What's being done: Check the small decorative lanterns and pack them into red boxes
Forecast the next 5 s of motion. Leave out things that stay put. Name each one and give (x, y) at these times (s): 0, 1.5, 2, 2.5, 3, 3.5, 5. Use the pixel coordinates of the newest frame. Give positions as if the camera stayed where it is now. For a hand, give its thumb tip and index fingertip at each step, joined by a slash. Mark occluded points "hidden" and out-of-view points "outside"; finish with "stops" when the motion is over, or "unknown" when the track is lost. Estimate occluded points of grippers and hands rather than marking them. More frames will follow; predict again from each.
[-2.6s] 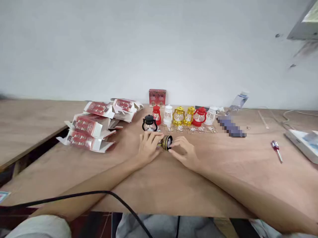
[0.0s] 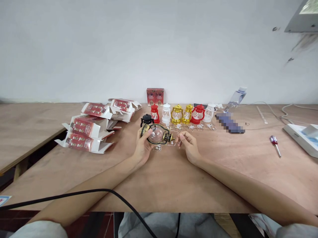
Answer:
bronze lantern: (157, 135) (161, 139) (163, 139) (154, 133) (160, 141) (163, 147) (163, 148)
left hand: (153, 129)/(150, 127) (163, 141)/(155, 137) (163, 141)/(156, 138) (160, 139)/(148, 128) (163, 144)/(162, 134) (166, 148)/(167, 140) (167, 149)/(165, 143)
right hand: (180, 134)/(180, 139) (178, 135)/(178, 143) (180, 133)/(178, 141) (173, 140)/(177, 145) (175, 145)/(174, 146) (170, 151)/(169, 152) (171, 150)/(169, 151)

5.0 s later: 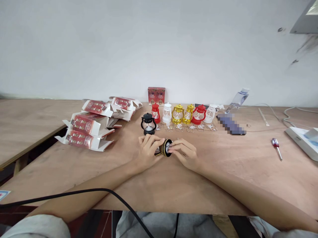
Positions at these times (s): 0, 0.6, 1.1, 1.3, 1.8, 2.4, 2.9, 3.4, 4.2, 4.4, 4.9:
bronze lantern: (162, 147) (162, 146) (161, 145) (161, 145) (157, 136) (162, 142) stops
left hand: (167, 149)/(165, 142) (166, 148)/(163, 141) (164, 147)/(162, 141) (164, 147)/(161, 141) (158, 138)/(156, 131) (166, 144)/(164, 136) (166, 145)/(166, 139) stops
right hand: (171, 150)/(169, 151) (169, 150)/(167, 150) (169, 149)/(166, 148) (169, 150)/(166, 149) (174, 139)/(175, 143) (171, 146)/(170, 145) stops

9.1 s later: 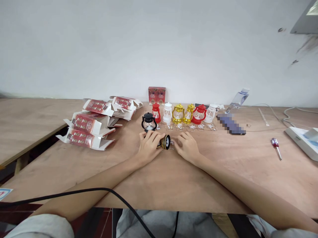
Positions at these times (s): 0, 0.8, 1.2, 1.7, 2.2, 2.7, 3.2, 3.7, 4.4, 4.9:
bronze lantern: (162, 141) (162, 141) (163, 141) (169, 144) (185, 125) (178, 128) (172, 129) (173, 140) (172, 129) (170, 128)
left hand: (164, 142)/(164, 136) (163, 142)/(164, 136) (164, 142)/(165, 134) (167, 151)/(179, 153) (168, 155)/(177, 153) (168, 158)/(175, 160) (168, 157)/(175, 158) (168, 158)/(174, 156) (168, 157)/(174, 156) (169, 160)/(169, 162)
right hand: (174, 140)/(173, 141) (175, 141)/(174, 143) (175, 144)/(174, 146) (173, 148)/(167, 144) (182, 129)/(188, 126) (176, 133)/(180, 128) (173, 137)/(175, 129) (191, 124)/(189, 113) (172, 130)/(170, 123) (210, 110)/(216, 102)

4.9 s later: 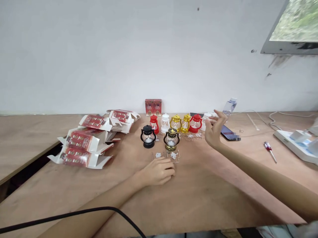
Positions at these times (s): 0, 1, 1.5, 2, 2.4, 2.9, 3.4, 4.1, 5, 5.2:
red lantern box: (158, 107) (158, 107) (157, 107) (157, 102) (180, 130) (172, 154) (169, 155) (167, 154) (163, 153) (162, 151)
left hand: (172, 173)/(173, 176) (173, 177)/(172, 177) (173, 177)/(172, 178) (171, 174)/(171, 175) (159, 144)/(147, 127) (159, 150)/(158, 149) (158, 150)/(156, 147) (154, 147)/(154, 146) (148, 146)/(150, 147) (145, 144)/(149, 146)
right hand: (207, 120)/(211, 113) (154, 113)/(154, 110) (155, 111)/(155, 100) (154, 104)/(156, 91) (190, 130)/(194, 115) (189, 153)/(185, 146) (185, 160)/(181, 147) (186, 157)/(185, 149) (191, 166)/(184, 159) (191, 166)/(181, 159)

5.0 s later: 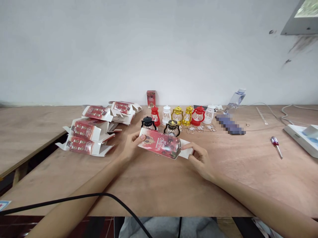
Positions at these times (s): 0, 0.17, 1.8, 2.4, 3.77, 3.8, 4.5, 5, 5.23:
bronze lantern: hidden hidden (198, 130) (195, 137) stops
red lantern box: (160, 143) (159, 141) hidden (139, 135) (150, 152) (150, 152) (152, 154) (151, 152) (151, 151)
right hand: (188, 157)/(182, 150) (188, 157)/(179, 150) (212, 121)/(212, 124) (203, 126)/(200, 125) (176, 164)/(172, 160) (175, 164)/(171, 159) (175, 171)/(170, 162) (175, 169)/(169, 165) (174, 169)/(167, 155)

